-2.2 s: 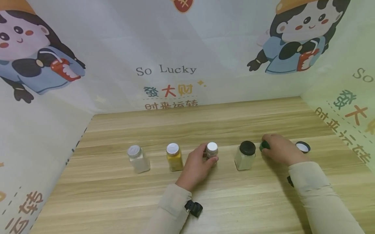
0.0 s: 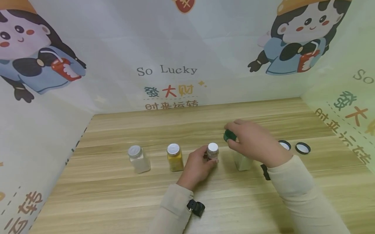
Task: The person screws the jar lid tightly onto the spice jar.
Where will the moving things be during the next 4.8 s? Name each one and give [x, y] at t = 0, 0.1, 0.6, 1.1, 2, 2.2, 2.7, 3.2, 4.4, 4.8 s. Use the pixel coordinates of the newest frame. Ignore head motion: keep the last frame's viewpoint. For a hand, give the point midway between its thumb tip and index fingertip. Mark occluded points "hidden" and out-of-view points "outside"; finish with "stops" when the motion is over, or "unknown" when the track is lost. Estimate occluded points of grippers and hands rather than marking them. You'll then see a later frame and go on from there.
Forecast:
green spice jar lid: [230, 135] [225, 137] [215, 146] [215, 147] [216, 146] [214, 147] stops
right hand: [220, 134] [216, 136] [206, 144] [206, 146] [206, 146] [204, 146] [204, 145] [203, 144] [207, 147] [206, 147]

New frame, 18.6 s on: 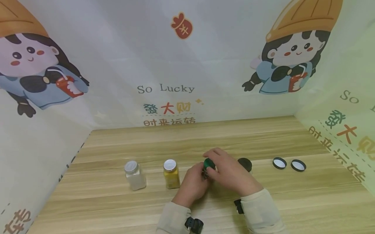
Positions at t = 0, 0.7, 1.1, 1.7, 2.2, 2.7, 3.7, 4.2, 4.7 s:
left hand: [205, 169] [206, 170] [206, 169] [206, 170] [206, 171] [202, 167] [184, 147] [174, 155] [170, 163]

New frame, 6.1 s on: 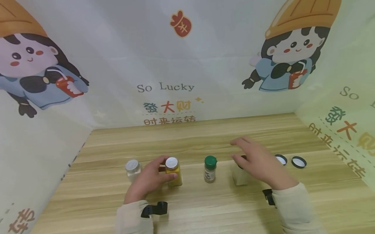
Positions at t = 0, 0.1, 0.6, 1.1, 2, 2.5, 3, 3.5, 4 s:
black lid with white liner: [281, 159] [281, 159] [281, 159] [281, 159] [278, 158] [277, 154] [264, 142] [245, 134] [228, 137]
right hand: [224, 147] [233, 145] [268, 141] [264, 148] [265, 155] [263, 151] [250, 140] [233, 134] [219, 138]

